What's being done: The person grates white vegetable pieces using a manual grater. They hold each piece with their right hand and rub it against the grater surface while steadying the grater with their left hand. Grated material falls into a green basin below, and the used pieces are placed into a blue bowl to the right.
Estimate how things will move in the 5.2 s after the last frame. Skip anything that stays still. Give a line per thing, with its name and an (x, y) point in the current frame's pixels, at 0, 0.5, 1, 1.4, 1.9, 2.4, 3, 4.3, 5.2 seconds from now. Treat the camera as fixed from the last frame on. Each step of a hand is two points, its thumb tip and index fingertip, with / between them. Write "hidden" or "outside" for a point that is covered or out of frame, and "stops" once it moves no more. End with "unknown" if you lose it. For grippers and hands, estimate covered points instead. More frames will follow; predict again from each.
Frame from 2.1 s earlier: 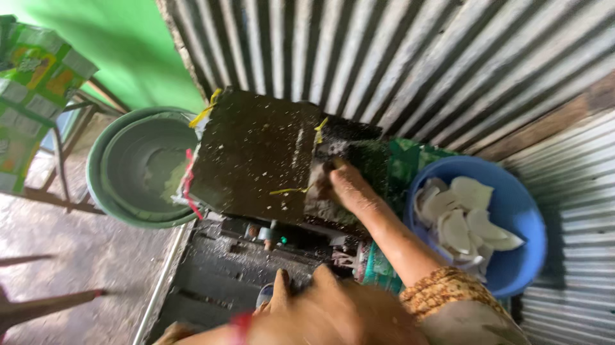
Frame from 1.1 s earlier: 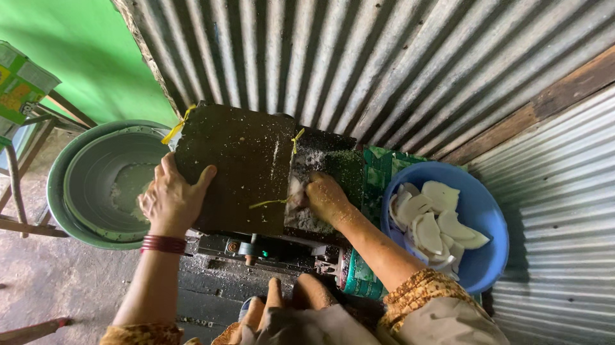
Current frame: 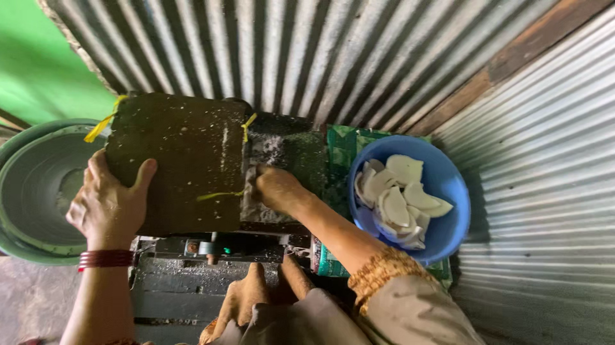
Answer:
curved white coconut slice: hidden (390, 172) (382, 157) (257, 185) (257, 183) (258, 178) (259, 179) (260, 180) (265, 184)
right hand: (267, 188)/(268, 188) (384, 181)/(387, 163) (388, 165)/(389, 155) (281, 179)/(268, 191) (266, 192)/(260, 190) (277, 185)/(270, 176) (275, 187)/(271, 181) (263, 198)/(266, 185) (281, 184)/(282, 185)

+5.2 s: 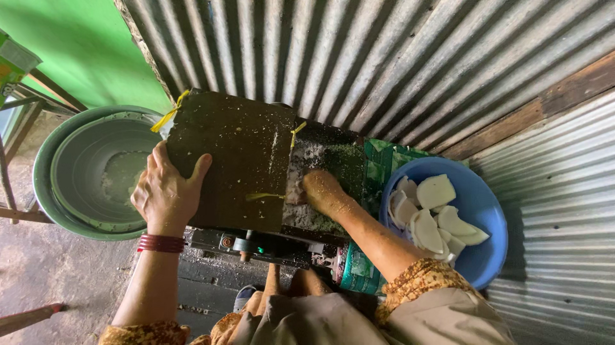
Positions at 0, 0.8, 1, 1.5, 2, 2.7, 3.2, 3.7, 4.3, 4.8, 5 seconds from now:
white coconut wedge: hidden hidden (403, 197) (402, 178) (307, 179) (299, 167) (296, 174) (296, 176) (297, 177) stops
right hand: (312, 192)/(312, 192) (378, 177)/(376, 172) (419, 199)/(421, 190) (441, 190)/(428, 172) (320, 171)/(300, 160) (308, 167)/(299, 154) (302, 175)/(303, 157) (296, 179)/(300, 158) (303, 188)/(305, 156) (317, 188)/(312, 174) (310, 190)/(309, 175)

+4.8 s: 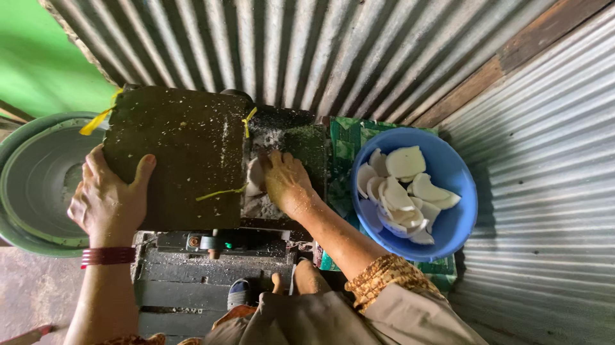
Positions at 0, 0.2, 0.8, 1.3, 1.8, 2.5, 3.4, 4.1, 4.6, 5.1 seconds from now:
white coconut wedge: (257, 174) (256, 176) (261, 177) (262, 180) (259, 184) (260, 188) hidden hidden hidden hidden
round yellow-speckled coconut piece: hidden hidden hidden hidden hidden hidden hidden (403, 180) (403, 160) (409, 168)
right hand: (280, 180)/(273, 167) (272, 183)/(270, 168) (276, 175)/(279, 180) (278, 185)/(277, 178) (277, 187)/(271, 182) (267, 194)/(270, 190) (362, 169)/(365, 159) (414, 194)/(415, 175) (396, 194)/(403, 167) (422, 213)/(427, 199)

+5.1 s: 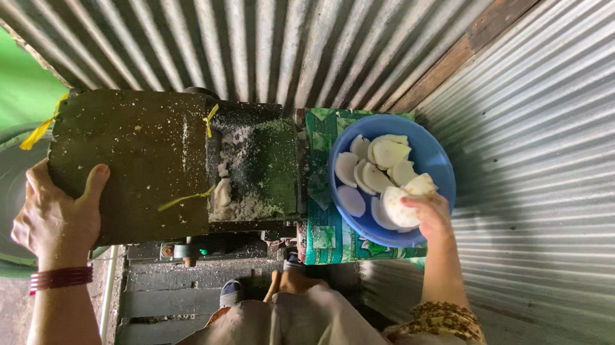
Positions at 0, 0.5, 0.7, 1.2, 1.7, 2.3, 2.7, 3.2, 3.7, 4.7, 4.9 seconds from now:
brown-flecked white coconut piece: (402, 206) (375, 201) (369, 207) stops
large cupped white coconut piece: hidden hidden (402, 202) (385, 174) (231, 169) (229, 173) (229, 173) (228, 179) stops
left hand: (105, 175)/(53, 175) (107, 174)/(55, 175) (108, 173)/(51, 171) (100, 175)/(36, 172) (93, 179)/(32, 177) (98, 177)/(37, 176) stops
right hand: (402, 203)/(406, 187) (383, 212)/(399, 184) (376, 215)/(385, 191) (387, 190)/(387, 163) (237, 176)/(231, 152) (234, 177)/(234, 158) (237, 181)/(229, 156) (237, 191)/(231, 164) (237, 191)/(238, 163) (235, 196)/(238, 163) (225, 199)/(230, 163)

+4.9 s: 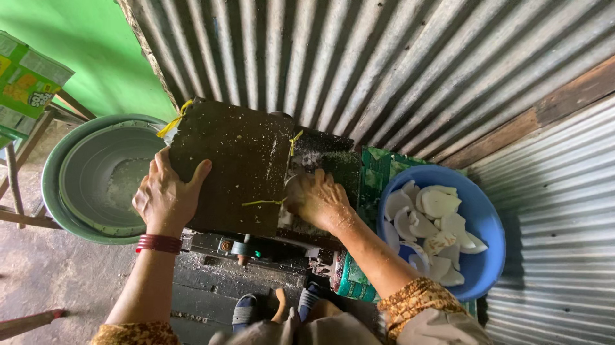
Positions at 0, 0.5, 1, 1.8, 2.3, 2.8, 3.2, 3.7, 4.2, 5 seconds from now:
left hand: (208, 164)/(166, 152) (208, 164)/(164, 154) (208, 165)/(165, 153) (208, 165)/(163, 152) (209, 164)/(164, 152) (210, 164)/(164, 151) (211, 163)/(168, 135) (243, 193)/(228, 154) stops
right hand: (291, 206)/(302, 174) (289, 207)/(295, 178) (303, 201)/(306, 171) (301, 205)/(298, 175) (310, 209)/(309, 182) (294, 205)/(299, 175) (311, 201)/(310, 166) (317, 204)/(319, 197) (308, 205)/(305, 190) (307, 194)/(304, 177)

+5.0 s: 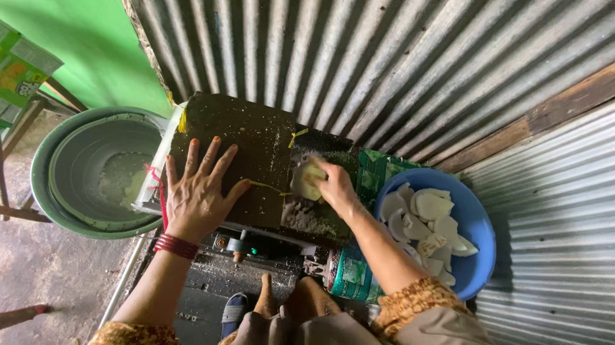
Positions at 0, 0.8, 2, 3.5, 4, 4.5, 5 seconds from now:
large cupped white coconut piece: (308, 179) (299, 188) stops
right hand: (309, 186)/(307, 171) (302, 210)/(301, 172) (303, 195)/(299, 181) (319, 191)/(311, 187) (308, 195)/(298, 179) (299, 198)/(295, 177) (309, 194)/(299, 180)

